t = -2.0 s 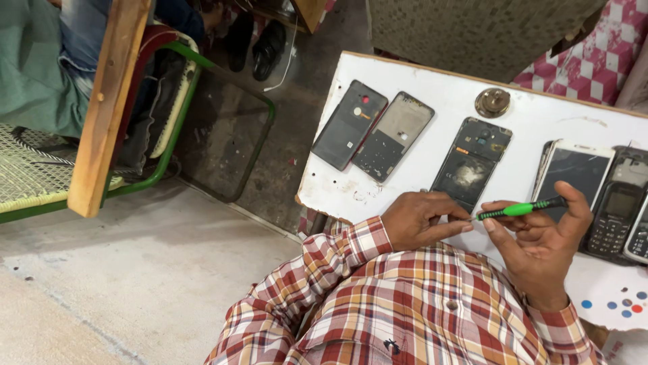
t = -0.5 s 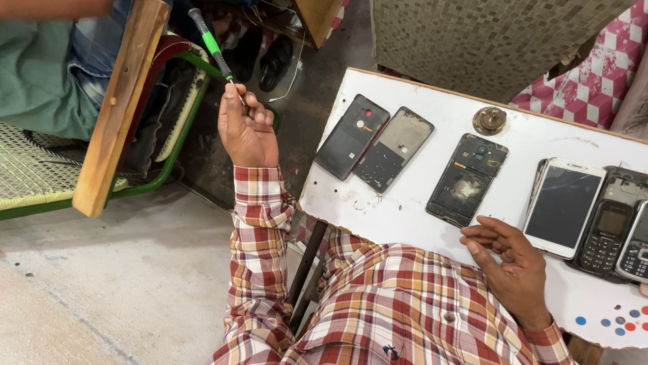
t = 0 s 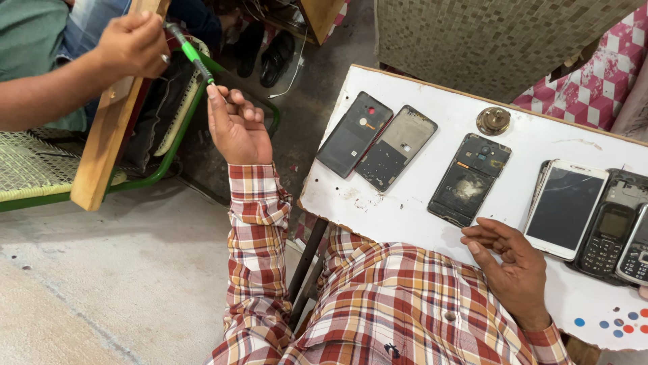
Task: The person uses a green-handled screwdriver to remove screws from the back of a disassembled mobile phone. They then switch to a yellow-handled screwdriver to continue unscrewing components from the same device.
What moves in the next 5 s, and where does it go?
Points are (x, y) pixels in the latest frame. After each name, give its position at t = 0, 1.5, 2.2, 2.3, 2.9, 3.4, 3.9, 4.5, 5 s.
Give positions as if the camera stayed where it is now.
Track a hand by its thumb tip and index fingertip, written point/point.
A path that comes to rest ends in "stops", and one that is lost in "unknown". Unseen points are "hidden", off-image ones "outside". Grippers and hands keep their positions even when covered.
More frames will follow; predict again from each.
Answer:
left hand: (207, 93)/(223, 94) (149, 68)/(185, 48) (382, 144)/(386, 145) (382, 144)/(386, 150) (357, 131)/(361, 140) (269, 100)/(279, 109) (249, 98)/(256, 86) (164, 60)/(158, 50) outside
right hand: (474, 247)/(480, 221) (501, 249)/(511, 226) (487, 252)/(495, 230) (488, 250)/(495, 231) (485, 251)/(490, 232) (488, 248)/(494, 230) (486, 252)/(493, 234) (488, 251)/(492, 233) (484, 251)/(488, 232)

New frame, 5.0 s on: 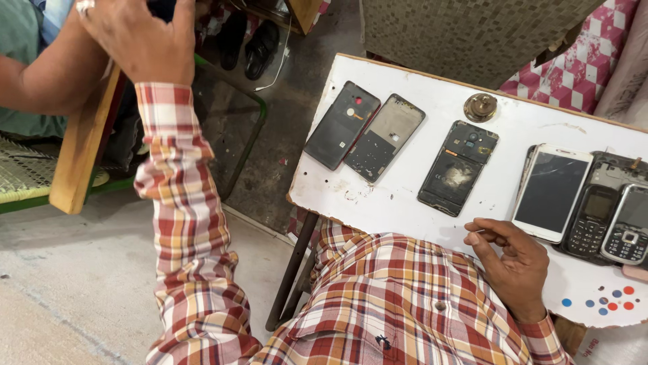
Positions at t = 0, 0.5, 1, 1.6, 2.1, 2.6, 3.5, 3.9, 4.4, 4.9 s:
yellow-handled screwdriver: hidden hidden (454, 190) (527, 210) (549, 223) (559, 219) (528, 219) (526, 220) (522, 220) (518, 221)
left hand: outside outside (443, 180)/(459, 181) (458, 201)/(467, 180) (437, 207)/(439, 182) (440, 213)/(436, 197) stops
right hand: (474, 237)/(477, 219) (475, 237)/(478, 219) (480, 228)/(479, 194) (544, 225)/(548, 213) (566, 222)/(599, 209) (570, 223)/(621, 225) (535, 221)/(572, 217) (532, 224)/(569, 221) (526, 225)/(561, 221) (513, 229)/(547, 222)

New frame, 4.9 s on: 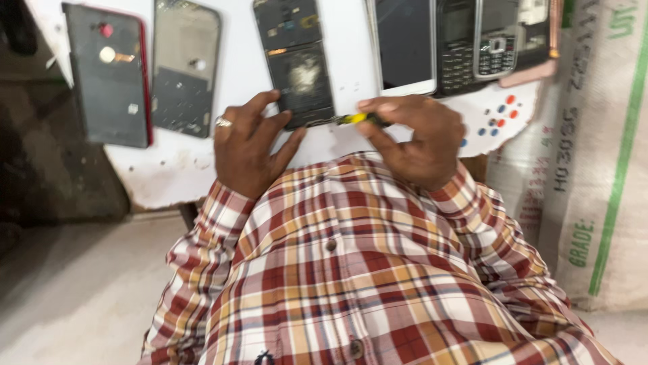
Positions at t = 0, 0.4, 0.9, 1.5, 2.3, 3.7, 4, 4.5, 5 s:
yellow-handled screwdriver: (359, 119) (530, 77) (598, 62) (646, 87) (409, 135) (398, 125) (388, 111) (381, 114) (380, 116)
thin copper-colored tool: (554, 25) (563, 16) (570, 7) outside outside hidden hidden hidden hidden
left hand: (301, 133)/(283, 120) (300, 131)/(283, 117) (300, 129)/(283, 115) (315, 130)/(307, 103) outside outside (300, 138)/(281, 105) (311, 134)/(295, 108) (312, 136)/(294, 109)
right hand: (362, 126)/(384, 106) (556, 44)/(530, 34) (553, 49)/(577, 26) (571, 72)/(588, 53) (414, 121)/(387, 103) (388, 134)/(387, 116) (379, 120)/(412, 79) (375, 122)/(403, 88) (373, 122)/(404, 87)

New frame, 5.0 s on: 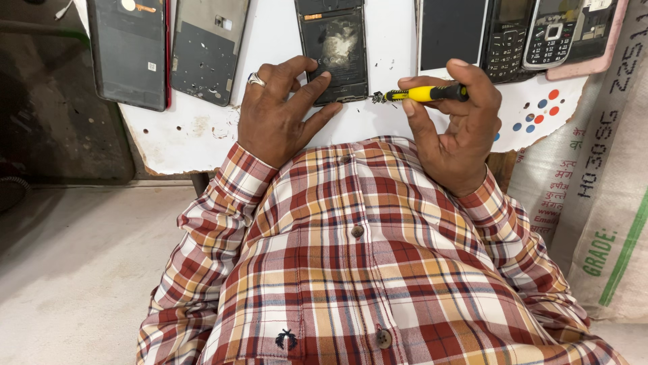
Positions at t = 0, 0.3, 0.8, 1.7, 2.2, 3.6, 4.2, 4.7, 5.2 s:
yellow-handled screwdriver: (420, 94) (417, 93) (415, 95) (401, 95) (399, 80) (390, 92) (424, 75) (416, 75) (403, 85)
right hand: (409, 102)/(454, 63) (408, 102)/(449, 63) (406, 101)/(448, 65) (378, 96)/(415, 58) (382, 92)/(433, 69) (364, 108)/(409, 78) (397, 87)/(470, 52) (393, 90)/(452, 54) (381, 95)/(430, 74)

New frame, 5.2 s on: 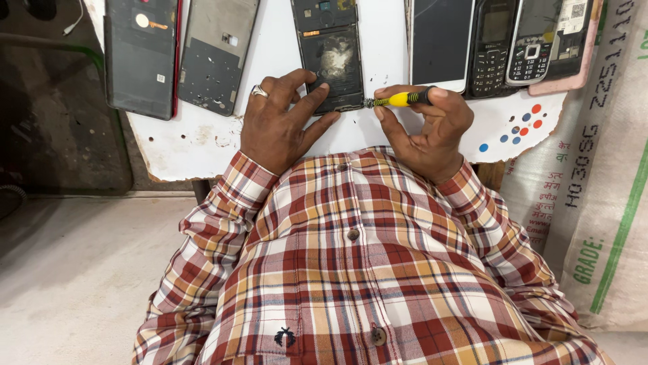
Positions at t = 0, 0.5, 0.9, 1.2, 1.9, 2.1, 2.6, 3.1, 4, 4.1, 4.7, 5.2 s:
yellow-handled screwdriver: (400, 99) (412, 94) (408, 96) (404, 97) (406, 94) (403, 96) (393, 94) (395, 90) (395, 91) (399, 88) (397, 85) (407, 82)
right hand: (379, 109)/(425, 90) (389, 108)/(447, 78) (385, 108)/(441, 77) (385, 108)/(436, 82) (386, 107)/(440, 76) (383, 108)/(436, 79) (376, 106)/(420, 77) (380, 106)/(422, 73) (375, 114)/(423, 76) (377, 101)/(430, 62) (373, 106)/(427, 62) (381, 98)/(437, 54)

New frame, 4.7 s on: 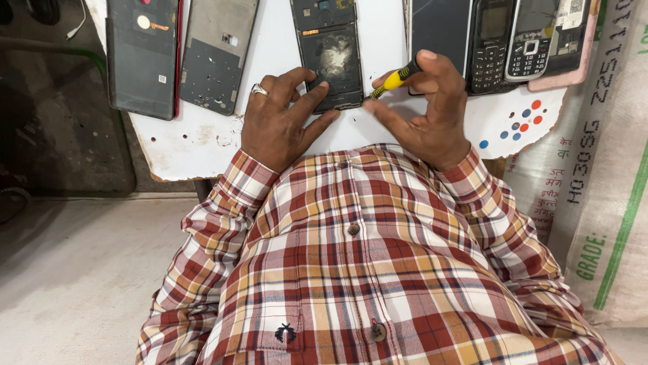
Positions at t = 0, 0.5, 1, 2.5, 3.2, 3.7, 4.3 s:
yellow-handled screwdriver: (394, 81) (404, 78) (398, 83) (389, 94) (395, 83) (403, 83) (419, 72)
left hand: (335, 118)/(321, 90) (334, 118)/(321, 90) (333, 118)/(320, 91) (333, 117)/(323, 90) (335, 117)/(323, 89) (336, 118)/(324, 90) (342, 116)/(337, 94)
right hand: (371, 103)/(422, 56) (378, 94)/(433, 49) (373, 96)/(425, 53) (367, 106)/(409, 80) (379, 105)/(417, 56) (385, 100)/(433, 53) (393, 93)/(457, 48)

